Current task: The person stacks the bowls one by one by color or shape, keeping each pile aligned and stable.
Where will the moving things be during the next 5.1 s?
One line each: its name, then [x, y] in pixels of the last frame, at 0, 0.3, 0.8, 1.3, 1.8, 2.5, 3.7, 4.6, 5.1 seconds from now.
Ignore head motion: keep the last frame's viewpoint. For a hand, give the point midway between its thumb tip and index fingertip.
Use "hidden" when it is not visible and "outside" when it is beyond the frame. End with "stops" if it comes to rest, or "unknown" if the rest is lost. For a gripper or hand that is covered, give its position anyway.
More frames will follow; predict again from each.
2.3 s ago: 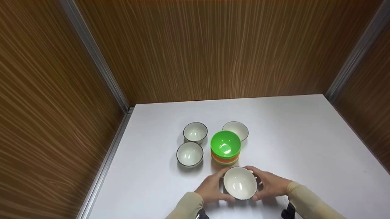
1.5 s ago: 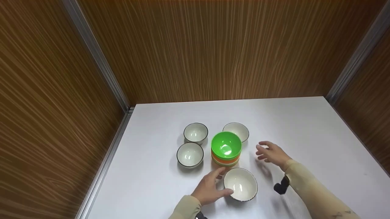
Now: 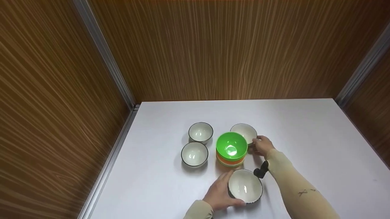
white bowl with thin patterned rim: [244, 133] [251, 136] [260, 143] [265, 146] [262, 145] [261, 145] [266, 160] [247, 185] [246, 185]
right hand: [257, 137] [264, 138] [275, 145] [277, 142] [266, 143] [265, 144] [268, 158] [252, 182] [249, 183]

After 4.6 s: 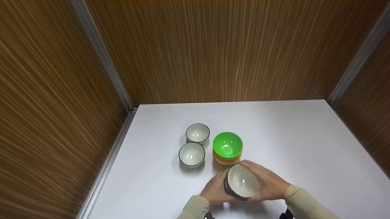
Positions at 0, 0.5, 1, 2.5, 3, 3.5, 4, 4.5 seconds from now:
white bowl with dark ribbed outside: [236, 189] [236, 190] [237, 190] [247, 188] [259, 175] [264, 166] [266, 160] [267, 158]
white bowl with thin patterned rim: [243, 181] [242, 182] [242, 182] [250, 179] [260, 165] [266, 156] [267, 150] [267, 148]
left hand: [239, 181] [239, 182] [241, 182] [244, 182] [253, 179] [259, 171] [261, 164] [262, 163]
right hand: [247, 179] [245, 181] [245, 181] [263, 164] [277, 156] [284, 151] [283, 150] [281, 149]

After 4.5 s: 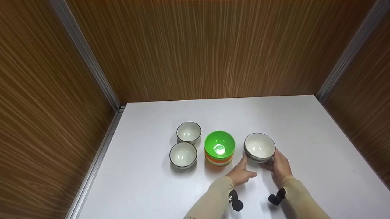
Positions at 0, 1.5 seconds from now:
left hand: [254, 161] [189, 153]
right hand: [273, 146] [227, 169]

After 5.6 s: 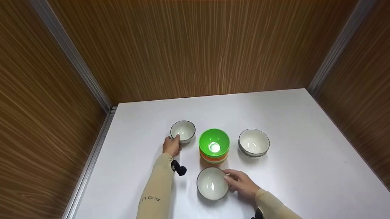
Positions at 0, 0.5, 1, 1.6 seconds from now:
pale bowl with black rim: [183, 131] [183, 132] [182, 136] [180, 146]
left hand: [178, 134] [182, 138] [181, 143] [175, 153]

